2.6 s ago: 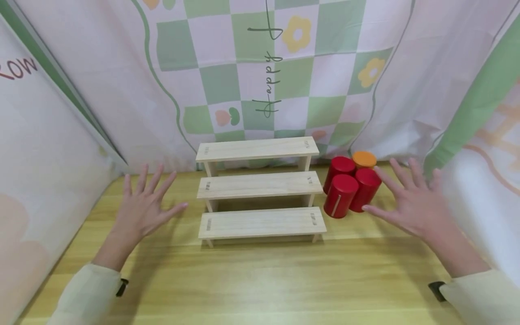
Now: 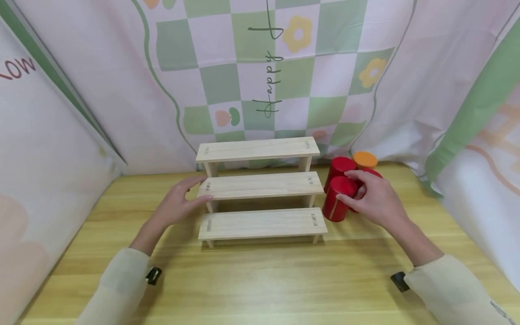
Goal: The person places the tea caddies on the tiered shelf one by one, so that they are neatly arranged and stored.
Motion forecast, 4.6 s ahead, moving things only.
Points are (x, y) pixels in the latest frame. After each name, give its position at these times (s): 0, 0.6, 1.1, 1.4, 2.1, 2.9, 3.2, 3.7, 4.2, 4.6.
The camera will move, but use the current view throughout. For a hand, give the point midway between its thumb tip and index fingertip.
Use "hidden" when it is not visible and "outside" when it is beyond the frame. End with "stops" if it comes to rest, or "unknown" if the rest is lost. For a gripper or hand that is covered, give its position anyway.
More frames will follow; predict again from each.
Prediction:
red tea caddy: (340, 199) (342, 196) (347, 189) (355, 183) (351, 172) (315, 177) (306, 175) (296, 172) (287, 170) (279, 168)
right hand: (353, 186) (357, 183) (366, 174) (373, 166) (371, 154) (330, 158) (320, 156) (310, 153) (301, 150) (293, 150)

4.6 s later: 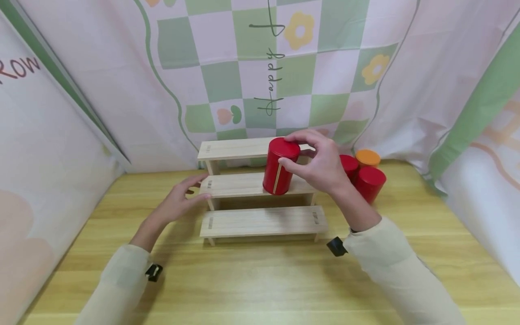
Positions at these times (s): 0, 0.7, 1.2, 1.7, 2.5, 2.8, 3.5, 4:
red tea caddy: (280, 166) (264, 167) (254, 169) (242, 170) (230, 168) stops
right hand: (294, 148) (275, 151) (264, 153) (250, 155) (236, 153) (234, 152) (233, 152) (237, 149)

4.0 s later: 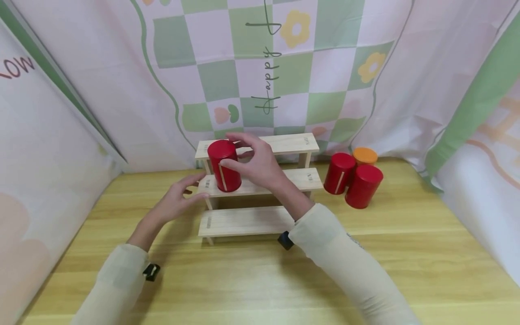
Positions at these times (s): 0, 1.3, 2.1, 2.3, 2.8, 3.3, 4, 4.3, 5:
right hand: (235, 148) (291, 154) (332, 152) (346, 153) (375, 156) (382, 166) (376, 175) stops

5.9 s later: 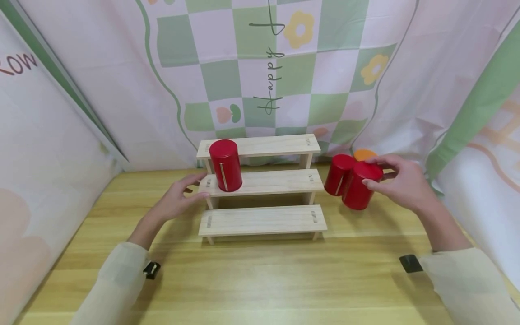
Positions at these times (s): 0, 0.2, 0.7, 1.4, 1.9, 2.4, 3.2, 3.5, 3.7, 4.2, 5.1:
red tea caddy: (362, 186) (359, 184) (356, 183) (350, 176) (348, 170) (338, 165) (305, 163) (297, 162) (294, 162) stops
right hand: (376, 172) (374, 170) (371, 168) (367, 161) (366, 153) (358, 147) (320, 146) (311, 145) (307, 146) (302, 145) (306, 146)

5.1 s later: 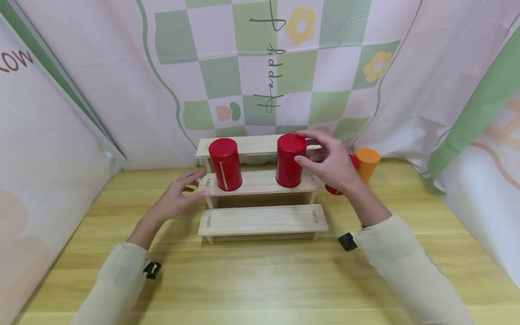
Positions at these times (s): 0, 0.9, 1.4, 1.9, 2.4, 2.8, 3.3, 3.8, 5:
orange tea caddy: (366, 164) (366, 164) (366, 164) (366, 164) (366, 164) (364, 168) (366, 168) (370, 168) (378, 153)
right hand: (307, 145) (352, 145) (370, 149) (381, 148) (377, 152) (376, 155) (376, 155) (386, 152) (397, 140)

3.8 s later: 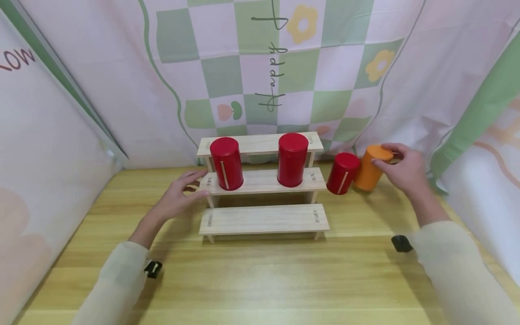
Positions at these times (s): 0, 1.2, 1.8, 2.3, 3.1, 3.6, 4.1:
orange tea caddy: (373, 168) (382, 153) (386, 148) (378, 152) (359, 164) (347, 174) (334, 184)
right hand: (388, 152) (399, 139) (404, 134) (394, 136) (375, 149) (363, 161) (348, 172)

